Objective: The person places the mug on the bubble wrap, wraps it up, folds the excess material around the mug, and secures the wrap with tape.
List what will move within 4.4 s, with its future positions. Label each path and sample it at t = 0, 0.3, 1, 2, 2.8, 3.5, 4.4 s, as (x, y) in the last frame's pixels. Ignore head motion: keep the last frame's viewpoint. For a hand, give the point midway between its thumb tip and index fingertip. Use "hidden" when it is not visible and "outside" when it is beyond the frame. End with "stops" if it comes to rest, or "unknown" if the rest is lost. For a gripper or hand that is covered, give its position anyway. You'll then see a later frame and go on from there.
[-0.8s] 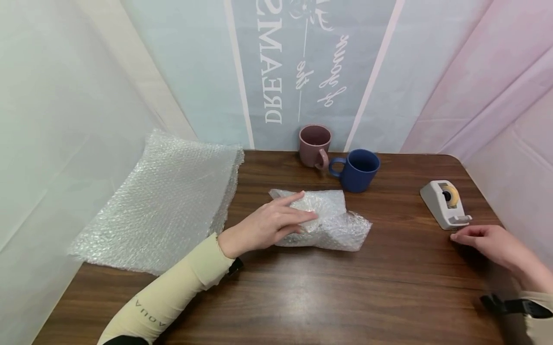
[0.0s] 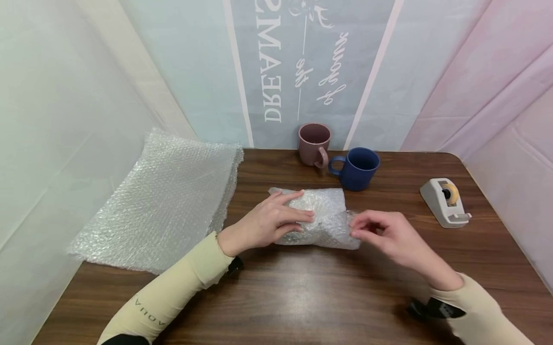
piece of clear tape: (350, 228) (331, 226) (318, 226) (316, 227) hidden hidden hidden
left hand: (312, 227) (310, 228) (309, 229) (312, 225) (315, 228) (315, 227) (290, 215)
right hand: (358, 232) (339, 227) (326, 229) (329, 233) (330, 225) (328, 226) (312, 229)

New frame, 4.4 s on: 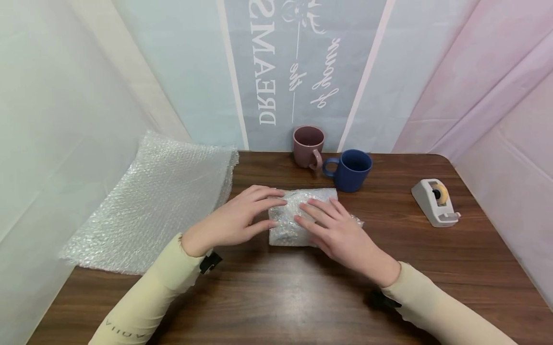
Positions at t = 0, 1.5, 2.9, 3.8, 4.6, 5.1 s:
bubble-wrapped white mug: (304, 218) (279, 174) stops
bubble wrap sheet: (158, 206) (158, 206) (153, 206) (184, 173) (294, 189) (305, 221)
left hand: (285, 215) (265, 184) (204, 205) (218, 179) (280, 254) (279, 269)
right hand: (307, 229) (276, 177) (362, 194) (376, 194) (368, 190) (378, 239)

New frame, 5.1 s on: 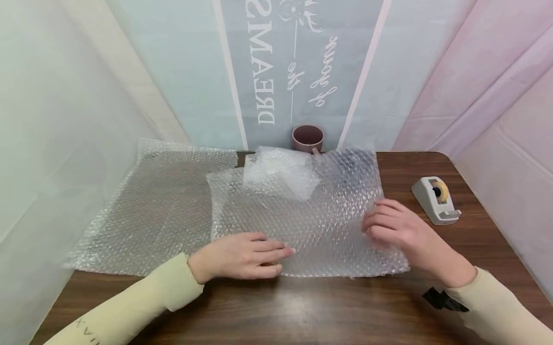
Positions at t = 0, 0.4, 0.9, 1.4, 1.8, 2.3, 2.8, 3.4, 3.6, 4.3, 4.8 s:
bubble wrap sheet: (304, 218) (311, 242) (314, 250) (312, 257) (313, 255) stops
blue mug: (353, 170) (353, 170) (353, 170) (353, 170) (353, 170) (353, 170) (353, 170) (350, 169) (350, 170) (356, 160) (338, 198)
left hand: (279, 268) (271, 251) (257, 262) (256, 270) (260, 263) unknown
right hand: (378, 236) (379, 261) (401, 260) (369, 274) (370, 265) (368, 239) (366, 173) (350, 159) (350, 158) (356, 145) (336, 188)

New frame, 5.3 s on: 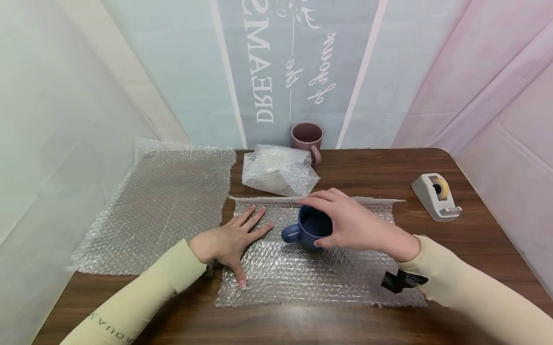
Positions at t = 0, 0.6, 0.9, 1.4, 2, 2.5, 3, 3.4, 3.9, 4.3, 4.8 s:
right hand: (310, 224) (320, 227) (341, 230) (351, 257) (350, 258) (338, 245) (335, 243) (335, 241) (346, 244) (392, 260) (388, 269)

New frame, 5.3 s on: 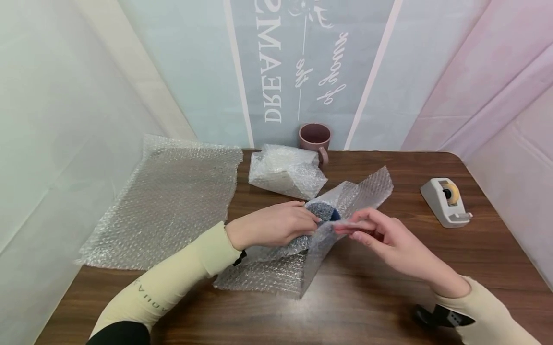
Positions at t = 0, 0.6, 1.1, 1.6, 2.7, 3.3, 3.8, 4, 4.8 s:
left hand: (318, 237) (319, 224) (318, 240) (320, 243) (321, 241) (314, 237) (316, 235) (312, 233) (240, 248)
right hand: (358, 234) (342, 230) (376, 207) (370, 197) (352, 221) (335, 229) (335, 235) (334, 239) (331, 238)

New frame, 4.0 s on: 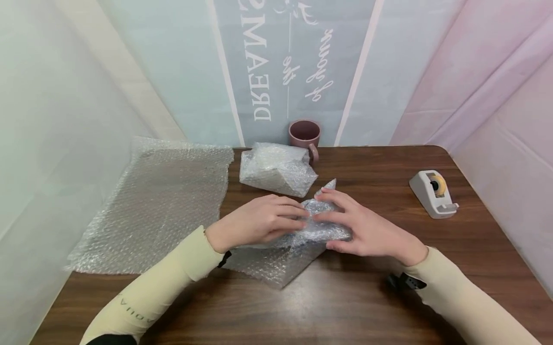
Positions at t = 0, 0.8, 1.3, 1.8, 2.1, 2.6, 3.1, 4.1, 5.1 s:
bubble wrap sheet: (298, 240) (293, 237) (292, 237) (301, 233) (303, 235) (305, 236) (306, 236) stops
left hand: (302, 230) (233, 247) (242, 239) (277, 208) (300, 213) (308, 227) (309, 225) (317, 227) (318, 229)
right hand: (325, 235) (322, 234) (321, 235) (315, 236) (316, 245) (319, 226) (318, 224) (322, 232) (454, 200)

